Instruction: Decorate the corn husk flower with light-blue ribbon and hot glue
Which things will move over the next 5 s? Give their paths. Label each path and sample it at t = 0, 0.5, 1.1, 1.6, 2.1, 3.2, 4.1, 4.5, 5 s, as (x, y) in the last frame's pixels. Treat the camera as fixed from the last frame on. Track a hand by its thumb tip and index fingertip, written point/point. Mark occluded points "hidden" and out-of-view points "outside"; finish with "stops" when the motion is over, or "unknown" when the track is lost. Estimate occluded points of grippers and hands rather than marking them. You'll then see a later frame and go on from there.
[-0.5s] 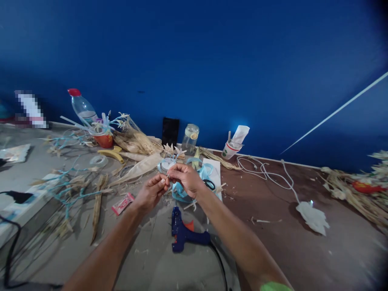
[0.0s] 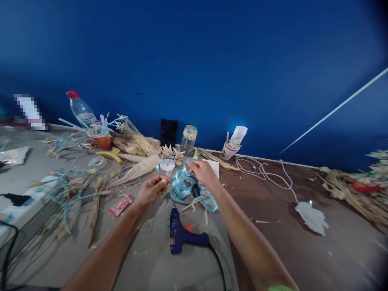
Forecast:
light-blue ribbon: (181, 183) (177, 192) (181, 183) (179, 189) (178, 194) (174, 193) (173, 190) (178, 188) (179, 187)
thin corn husk flower stem: (169, 179) (169, 178) (167, 177) (169, 173) (166, 177) (166, 179) (169, 181) (156, 175) (157, 174)
left hand: (168, 180)/(169, 182) (169, 180)/(169, 183) (165, 177)/(167, 179) (164, 178)/(168, 175) (165, 178)/(164, 168) (167, 178)/(165, 176) (169, 181)/(168, 182) (158, 173)/(155, 174) (159, 174)/(155, 172)
right hand: (188, 163)/(191, 172) (171, 173)/(171, 176) (195, 156)/(196, 167) (178, 167)/(178, 169) (171, 180)/(172, 175) (170, 182)/(173, 175) (168, 185)/(169, 178) (178, 176)/(175, 174) (178, 176)/(175, 171)

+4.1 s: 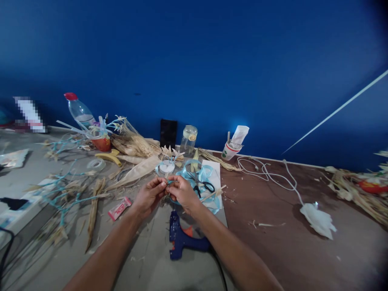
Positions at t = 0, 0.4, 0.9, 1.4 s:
light-blue ribbon: (172, 192) (177, 190) (178, 189) (182, 193)
thin corn husk flower stem: (167, 183) (155, 177) stops
left hand: (168, 183)/(167, 184) (156, 174)/(154, 175) stops
right hand: (166, 188)/(168, 180) (178, 178)/(174, 176) (177, 177)/(174, 172) (179, 184)/(182, 190)

